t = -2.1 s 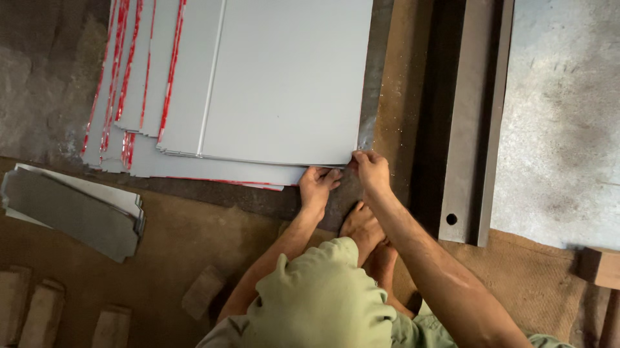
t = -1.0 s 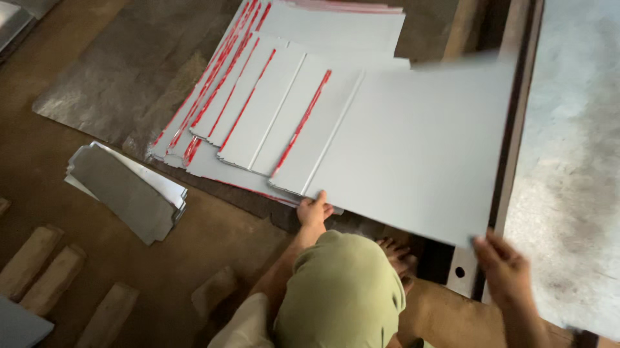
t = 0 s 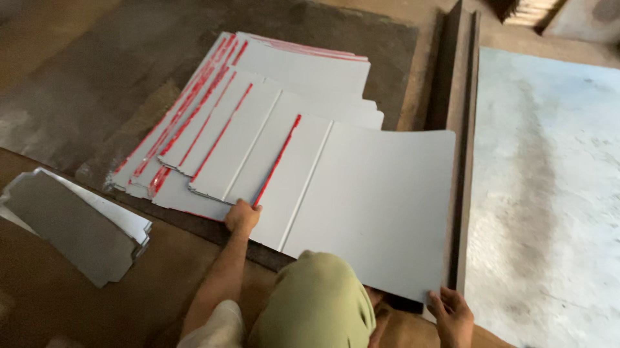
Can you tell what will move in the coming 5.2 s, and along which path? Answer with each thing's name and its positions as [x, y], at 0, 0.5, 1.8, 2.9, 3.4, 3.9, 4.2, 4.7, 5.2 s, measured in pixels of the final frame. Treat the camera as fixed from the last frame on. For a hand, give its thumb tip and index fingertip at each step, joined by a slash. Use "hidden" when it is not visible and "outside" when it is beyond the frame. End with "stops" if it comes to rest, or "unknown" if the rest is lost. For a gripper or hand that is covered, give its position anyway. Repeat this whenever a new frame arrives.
grey metal sheet with red edge: [360, 198] [354, 198] [362, 193] [362, 193] [362, 193] [366, 189] [359, 183] [352, 187] [355, 187]
wooden mallet: outside outside outside outside outside outside outside [551, 320] [473, 295]
left hand: [264, 205]/[246, 204] [257, 206]/[253, 200] [336, 339]/[342, 318] [348, 315]/[352, 299] [358, 243]/[371, 229] [423, 249]/[439, 244] [423, 240]/[438, 236] [420, 239]/[429, 235] [425, 243]/[432, 237]
right hand: [433, 292]/[439, 288] [425, 306]/[437, 280] outside unknown

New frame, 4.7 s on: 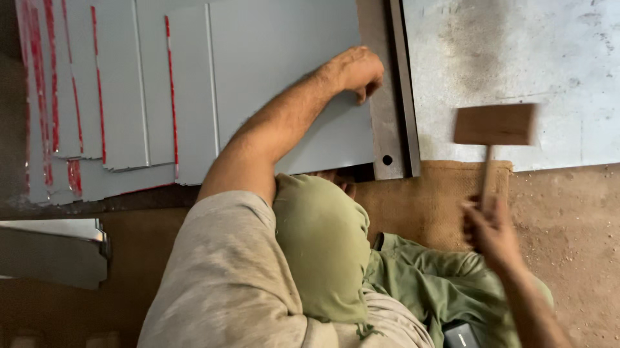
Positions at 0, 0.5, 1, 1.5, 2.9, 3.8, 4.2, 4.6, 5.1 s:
wooden mallet: [494, 130] [411, 143] [426, 134] [485, 125] [420, 111] outside outside outside outside
left hand: [359, 102]/[367, 94] [365, 105]/[369, 95] [367, 108]/[369, 97] [364, 105]/[365, 96] [359, 92]/[366, 82] [363, 92]/[369, 81] [362, 90]/[368, 81] [360, 91]/[368, 80] [366, 91]/[372, 82]
right hand: [469, 208]/[472, 205] [414, 209]/[412, 218] [428, 216]/[426, 222] [438, 193]/[439, 203] [415, 169]/[418, 186] [410, 6]/outside outside outside outside

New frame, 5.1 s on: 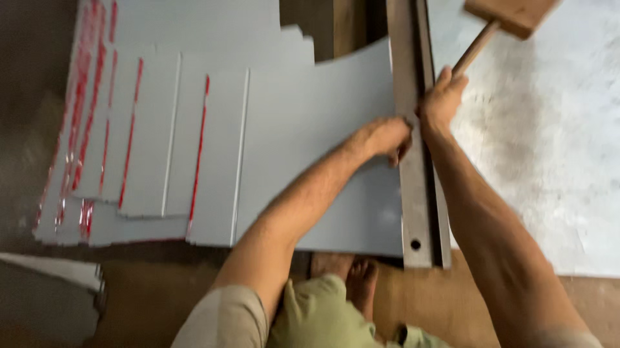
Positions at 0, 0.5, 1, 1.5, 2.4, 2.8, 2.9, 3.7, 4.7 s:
grey metal sheet with red edge: [298, 150] [300, 152] [296, 155] [284, 154] [315, 124] [318, 122] [315, 120] [302, 142] [298, 148]
wooden mallet: [509, 14] [447, 17] [449, 28] [467, 59] [421, 155] [455, 178] [422, 200] [457, 202] [525, 94]
left hand: [393, 165]/[400, 158] [396, 166]/[400, 157] [394, 177]/[401, 155] [382, 176]/[376, 119] [369, 172]/[367, 111] [374, 172]/[370, 112] [373, 172]/[371, 109] [388, 174]/[381, 112] [386, 178]/[382, 110]
right hand: [442, 64]/[440, 77] [436, 76]/[447, 87] [435, 114]/[450, 119] [447, 148]/[455, 149] [443, 229]/[458, 235] [451, 266]/[467, 271] [447, 274]/[463, 278] [453, 272]/[462, 278] [465, 159]/[456, 164]

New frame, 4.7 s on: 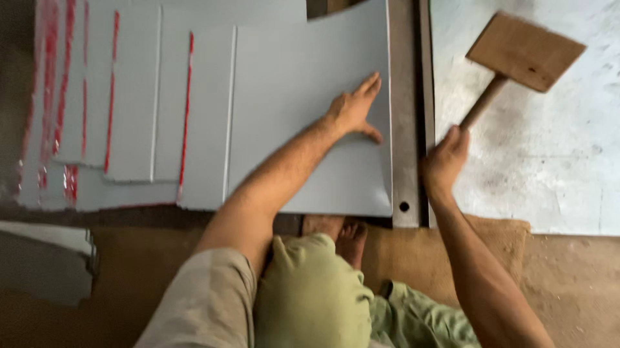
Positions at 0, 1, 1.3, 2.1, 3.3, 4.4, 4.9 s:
wooden mallet: [523, 56] [533, 69] [438, 73] [438, 34] [447, 103] [443, 116] [444, 139]
left hand: [378, 146]/[376, 75] [396, 132]/[373, 81] [391, 133]/[372, 81] [390, 133]/[371, 81] [395, 177]/[383, 113] [389, 183]/[384, 111] [387, 183]/[385, 110]
right hand: [458, 125]/[449, 131] [467, 132]/[449, 140] [445, 134]/[430, 149] [437, 95]/[423, 110] [438, 159]/[441, 166] [446, 162]/[438, 182] [445, 193]/[440, 217]

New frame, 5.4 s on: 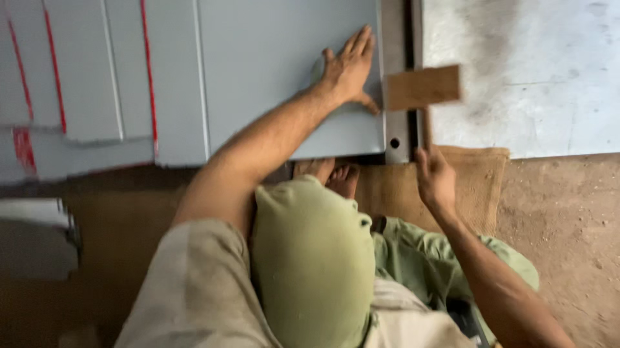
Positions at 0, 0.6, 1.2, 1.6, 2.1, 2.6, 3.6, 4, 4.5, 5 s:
grey metal sheet with red edge: [263, 53] [261, 57] [263, 54] [265, 52] [265, 46] [263, 50] [322, 32] outside [303, 25] [308, 34]
wooden mallet: [422, 92] [459, 113] [481, 95] [424, 83] [568, 35] [426, 98] [489, 94] stops
left hand: [374, 118]/[367, 37] [372, 116]/[369, 34] [375, 118]/[367, 37] [374, 119]/[367, 37] [374, 119]/[366, 38] [373, 116]/[366, 38] [318, 137]/[331, 146] [261, 66]/[264, 77] [203, 77]/[188, 68] [200, 83]/[190, 83]
right hand: [436, 145]/[429, 161] [440, 173]/[433, 193] [441, 155]/[431, 177] [433, 137]/[426, 163] [481, 84]/[466, 90] [425, 155]/[422, 178] [432, 72]/[433, 81] [378, 136]/[383, 135] [421, 126]/[438, 102] [417, 129]/[427, 106]

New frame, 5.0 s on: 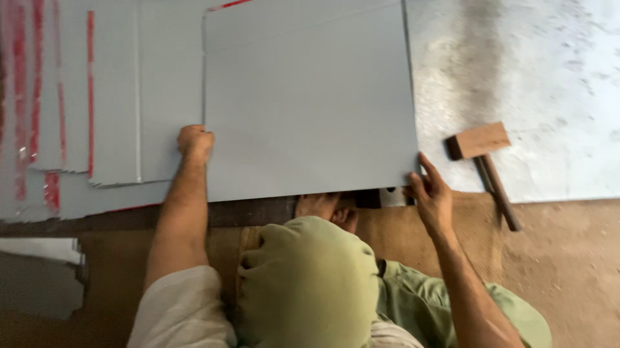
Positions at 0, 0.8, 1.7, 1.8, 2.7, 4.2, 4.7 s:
grey metal sheet with red edge: [310, 92] [283, 86] [273, 91] [274, 89] [274, 102] [273, 91] [275, 95]
wooden mallet: [480, 144] [480, 144] [477, 142] [477, 140] [508, 167] [422, 154] [403, 57]
left hand: [214, 133]/[205, 132] [368, 131]/[383, 123] [360, 131]/[373, 122] [359, 131]/[371, 123] [363, 137]/[366, 125] [364, 134]/[362, 95] [374, 133]/[357, 100]
right hand: [412, 176]/[421, 155] [387, 179]/[389, 172] [489, 192]/[503, 191] [486, 189]/[500, 190] [456, 236]/[451, 226] [421, 208]/[425, 223] [401, 101]/[399, 119]

